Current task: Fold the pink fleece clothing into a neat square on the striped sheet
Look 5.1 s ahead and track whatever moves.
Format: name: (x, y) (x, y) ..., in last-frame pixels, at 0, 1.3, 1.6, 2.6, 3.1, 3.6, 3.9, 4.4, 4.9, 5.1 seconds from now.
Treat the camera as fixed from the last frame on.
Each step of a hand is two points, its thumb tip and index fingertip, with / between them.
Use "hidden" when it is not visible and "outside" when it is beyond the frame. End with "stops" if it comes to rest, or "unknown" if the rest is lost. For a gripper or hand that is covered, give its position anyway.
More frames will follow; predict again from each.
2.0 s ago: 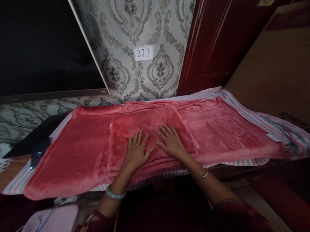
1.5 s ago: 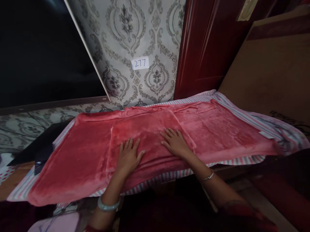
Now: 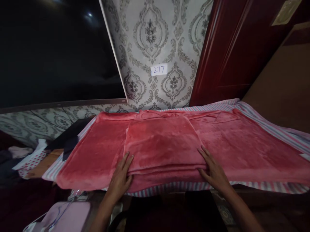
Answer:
folded pink fleece garment: (164, 144) (177, 130) (166, 139) (162, 145) (162, 145) (162, 145) (162, 145) (166, 146) stops
left hand: (128, 172)/(132, 155) (106, 111)/(102, 102) (127, 105)/(125, 102) (151, 128)/(148, 122) (150, 127)/(147, 121) (150, 126)/(147, 121) (143, 135)/(142, 128) (134, 158)/(136, 151) (127, 152)/(130, 148) (132, 151)/(133, 145)
right hand: (198, 165)/(199, 149) (245, 99)/(251, 86) (200, 101)/(199, 96) (173, 126)/(174, 121) (177, 128)/(178, 121) (202, 141)/(197, 137) (201, 147)/(197, 142) (197, 148)/(198, 145) (198, 149)/(200, 148) (197, 149)/(200, 149)

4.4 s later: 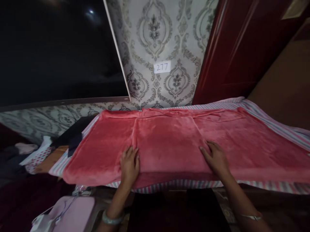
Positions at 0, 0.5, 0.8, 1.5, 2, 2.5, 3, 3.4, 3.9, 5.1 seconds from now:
left hand: (137, 155)/(139, 149) (130, 149)/(133, 145) (135, 148)/(136, 143) (134, 144)/(133, 145) (135, 148)/(133, 148) (127, 143)/(125, 141) (149, 143)/(146, 134) (149, 144)/(146, 134) (148, 143)/(145, 134) (162, 135)/(159, 127)
right hand: (200, 146)/(201, 143) (201, 147)/(203, 146) (201, 147)/(203, 148) (201, 143)/(204, 148) (204, 142)/(206, 146) (204, 141)/(204, 138) (184, 140)/(184, 132) (185, 140)/(185, 132) (185, 140)/(184, 132) (171, 136)/(170, 128)

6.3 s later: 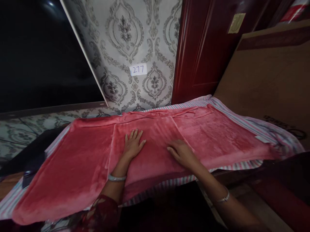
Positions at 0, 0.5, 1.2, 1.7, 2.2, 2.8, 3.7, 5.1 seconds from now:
right hand: (167, 147)/(164, 146) (153, 138)/(152, 130) stops

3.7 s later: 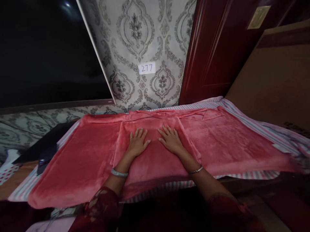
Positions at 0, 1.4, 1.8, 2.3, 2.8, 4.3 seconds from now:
left hand: (149, 140)/(146, 131) (143, 167)/(143, 153) (140, 175)/(140, 162) (147, 141)/(144, 131) (148, 139)/(146, 130) (148, 139)/(146, 131)

